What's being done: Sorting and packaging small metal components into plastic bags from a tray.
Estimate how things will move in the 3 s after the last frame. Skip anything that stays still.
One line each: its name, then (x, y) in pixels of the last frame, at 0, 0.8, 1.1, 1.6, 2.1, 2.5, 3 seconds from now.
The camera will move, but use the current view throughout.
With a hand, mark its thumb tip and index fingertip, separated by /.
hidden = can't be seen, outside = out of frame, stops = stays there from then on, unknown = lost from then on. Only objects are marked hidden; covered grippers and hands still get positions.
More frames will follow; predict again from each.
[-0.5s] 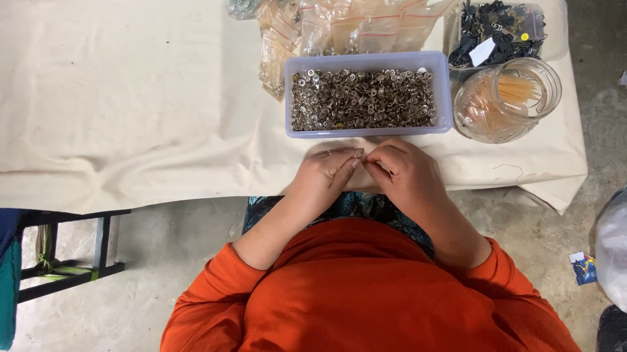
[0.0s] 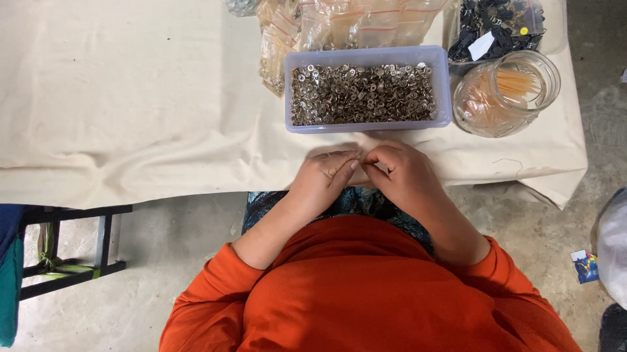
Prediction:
small clear plastic bag: (357, 162) (330, 194) (333, 193) (340, 193) (336, 150) (329, 75) (336, 83)
left hand: (359, 160)/(365, 152) (357, 158)/(369, 154) (355, 170)/(367, 165) (354, 204)/(369, 174) (352, 162)/(361, 138) (344, 88)/(335, 55) (348, 100)/(338, 67)
right hand: (368, 161)/(366, 162) (354, 174)/(350, 171) (347, 180)/(346, 169) (354, 193)/(368, 207) (382, 137)/(372, 123) (353, 109)/(347, 87) (370, 80)/(368, 77)

